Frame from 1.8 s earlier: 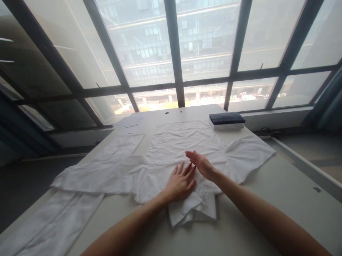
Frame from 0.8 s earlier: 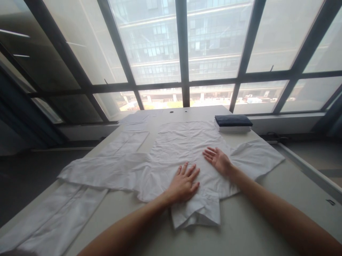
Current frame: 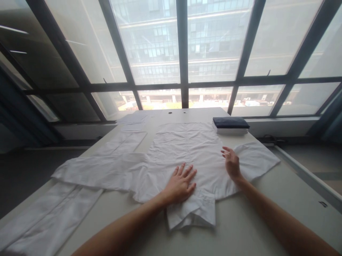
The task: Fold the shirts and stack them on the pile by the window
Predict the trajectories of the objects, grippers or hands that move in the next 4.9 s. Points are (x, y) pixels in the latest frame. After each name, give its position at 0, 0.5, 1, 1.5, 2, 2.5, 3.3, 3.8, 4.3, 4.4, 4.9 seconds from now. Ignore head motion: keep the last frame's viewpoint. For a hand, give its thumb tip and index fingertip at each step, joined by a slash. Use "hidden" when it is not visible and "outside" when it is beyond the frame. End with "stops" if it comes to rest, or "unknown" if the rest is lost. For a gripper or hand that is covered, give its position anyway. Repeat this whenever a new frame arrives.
right hand: (224, 152)/(220, 148) (200, 175)/(194, 165) (201, 175)/(195, 166) (200, 175)/(195, 165) (201, 174)/(196, 166) (208, 169)/(206, 160) (201, 148)/(192, 150) (228, 134)/(217, 133) (199, 149)/(193, 153) stops

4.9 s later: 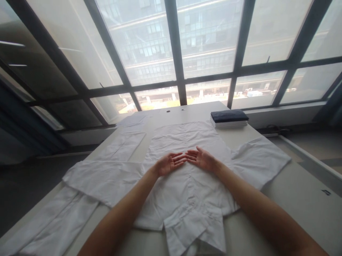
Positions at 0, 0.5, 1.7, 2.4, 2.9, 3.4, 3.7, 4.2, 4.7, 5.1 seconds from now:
left hand: (177, 154)/(183, 154) (164, 138)/(167, 137) (178, 136)/(185, 140) (161, 128)/(166, 128) (175, 150)/(178, 146) (161, 179)/(163, 168) (158, 186)/(161, 173) (185, 187)/(187, 170) stops
right hand: (196, 147)/(189, 150) (194, 149)/(189, 150) (192, 152)/(187, 151) (192, 152)/(187, 151) (192, 150)/(187, 150) (204, 165)/(200, 157) (200, 177)/(195, 167) (190, 141)/(185, 149) (184, 139)/(180, 147) (194, 119)/(189, 120)

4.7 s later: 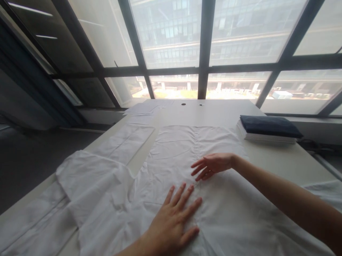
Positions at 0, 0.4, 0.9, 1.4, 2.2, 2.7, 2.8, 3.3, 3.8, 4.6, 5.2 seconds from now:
left hand: (197, 232)/(202, 201) (197, 231)/(202, 200) (197, 231)/(202, 200) (198, 229)/(203, 200) (165, 203)/(169, 184) (175, 177)/(177, 164) (177, 182)/(179, 168) (188, 204)/(192, 186) stops
right hand: (204, 153)/(196, 162) (218, 122)/(210, 122) (216, 120)/(213, 117) (233, 125)/(231, 121) (240, 226)/(240, 199) (234, 190)/(234, 172) (234, 191)/(233, 174) (223, 204)/(220, 183) stops

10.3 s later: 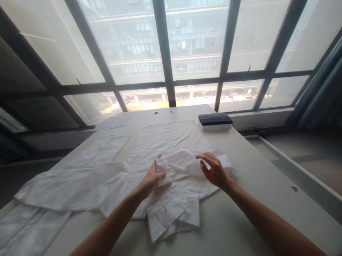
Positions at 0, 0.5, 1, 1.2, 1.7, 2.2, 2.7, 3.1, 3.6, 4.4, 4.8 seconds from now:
right hand: (202, 162)/(195, 159) (224, 145)/(220, 144) (210, 145)/(204, 143) (207, 142)/(203, 141) (204, 146)/(203, 143) (204, 145)/(203, 143) (206, 145)/(204, 144) (206, 145)/(205, 145) (206, 145)/(205, 145) (206, 145)/(205, 144) (194, 160)/(192, 151)

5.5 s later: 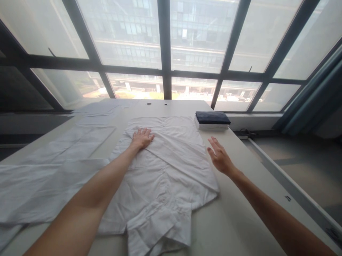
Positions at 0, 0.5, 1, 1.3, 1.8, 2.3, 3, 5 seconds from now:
left hand: (153, 136)/(151, 130) (153, 136)/(150, 130) (191, 151)/(192, 140) (185, 155)/(186, 145) unknown
right hand: (207, 149)/(206, 139) (197, 150)/(202, 143) (200, 151)/(203, 143) (201, 151)/(203, 143) (202, 148)/(205, 141) (199, 141)/(186, 141) (203, 142)/(190, 140) (208, 159)/(198, 158)

